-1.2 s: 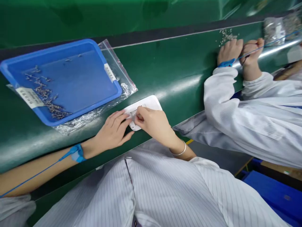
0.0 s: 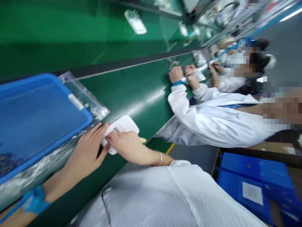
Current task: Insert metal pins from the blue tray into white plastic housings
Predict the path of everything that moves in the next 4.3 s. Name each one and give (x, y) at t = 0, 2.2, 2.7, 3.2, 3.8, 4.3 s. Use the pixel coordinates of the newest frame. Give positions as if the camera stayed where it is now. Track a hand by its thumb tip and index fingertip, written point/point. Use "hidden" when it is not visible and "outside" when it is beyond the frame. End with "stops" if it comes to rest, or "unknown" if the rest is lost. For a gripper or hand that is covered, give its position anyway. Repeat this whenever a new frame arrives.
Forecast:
white plastic housing: (120, 132) (122, 134) (122, 134) (117, 143) (119, 138) (118, 138)
yellow-handled pin pressing tool: (142, 140) hidden hidden hidden (106, 136) (104, 135)
left hand: (109, 142)/(110, 124) (106, 130)/(114, 117) (109, 133)/(115, 119) (110, 136)/(117, 123) (114, 135)/(118, 120) (114, 136)/(119, 120)

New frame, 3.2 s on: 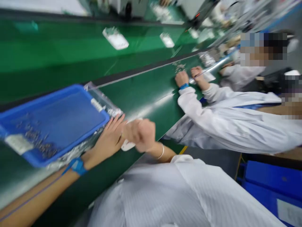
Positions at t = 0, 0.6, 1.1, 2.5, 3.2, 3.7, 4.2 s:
white plastic housing: (129, 141) (130, 136) (129, 137) outside hidden hidden hidden
yellow-handled pin pressing tool: hidden (122, 131) (120, 131) (101, 107) (93, 111) (91, 111) (89, 111)
left hand: (123, 135)/(128, 123) (126, 134)/(130, 121) (126, 135)/(130, 121) outside outside unknown
right hand: (131, 120)/(135, 135) (138, 104)/(136, 121) (130, 108)/(133, 123) (70, 128)/(69, 122) (55, 142)/(55, 131) unknown

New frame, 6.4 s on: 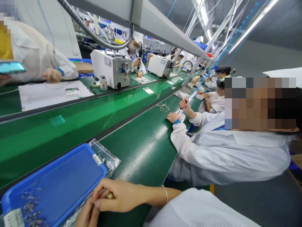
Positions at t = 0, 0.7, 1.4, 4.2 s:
white plastic housing: (181, 117) (181, 117) (181, 117) (129, 173)
yellow-handled pin pressing tool: (109, 195) (123, 180) (128, 181) hidden
right hand: (95, 211)/(95, 201) (111, 196)/(109, 191) (123, 192)/(121, 194) (153, 116)/(155, 117)

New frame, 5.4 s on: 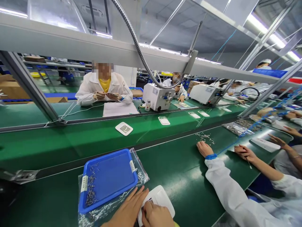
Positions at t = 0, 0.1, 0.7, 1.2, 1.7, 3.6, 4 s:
white plastic housing: (158, 203) (157, 206) (151, 208) (159, 206) (152, 214) hidden (73, 138)
yellow-handled pin pressing tool: (176, 224) outside outside (161, 215) (149, 198) hidden (140, 167)
left hand: (139, 214)/(150, 192) (140, 222)/(149, 192) (137, 211)/(148, 193) (145, 214)/(151, 195) (144, 206)/(151, 187) unknown
right hand: (159, 188)/(159, 179) (145, 205)/(148, 197) (143, 213)/(143, 212) (156, 207)/(166, 225) (164, 174)/(161, 195) (134, 163)/(137, 167) (114, 178)/(116, 168)

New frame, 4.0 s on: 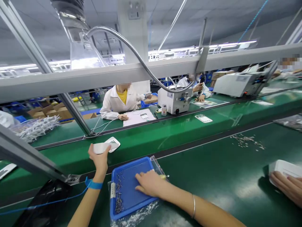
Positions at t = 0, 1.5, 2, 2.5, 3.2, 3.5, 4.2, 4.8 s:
white plastic housing: (101, 149) (115, 142) (115, 142) (115, 142) (115, 142) (115, 142) (115, 142) hidden
yellow-handled pin pressing tool: (163, 177) (147, 179) hidden hidden hidden hidden (176, 225) outside
right hand: (137, 188)/(139, 177) (123, 191)/(127, 185) (130, 181)/(124, 181) (129, 180)/(132, 181) (129, 183)/(130, 178) (124, 184)/(126, 183) (162, 219)/(161, 205) outside/(175, 218)

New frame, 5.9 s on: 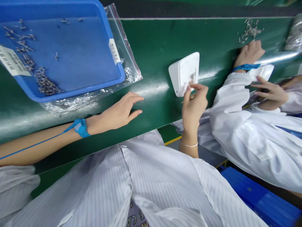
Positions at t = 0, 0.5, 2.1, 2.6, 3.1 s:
white plastic housing: (185, 74) (144, 113) (133, 122) (139, 118) (144, 117)
yellow-handled pin pressing tool: (192, 96) (150, 123) (133, 114) hidden hidden
left hand: (141, 113)/(144, 101) (142, 123)/(148, 96) (134, 113)/(144, 99) (136, 121)/(146, 99) (153, 129)/(166, 107)
right hand: (189, 89)/(190, 87) (140, 117)/(141, 114) (173, 100)/(135, 91) unknown

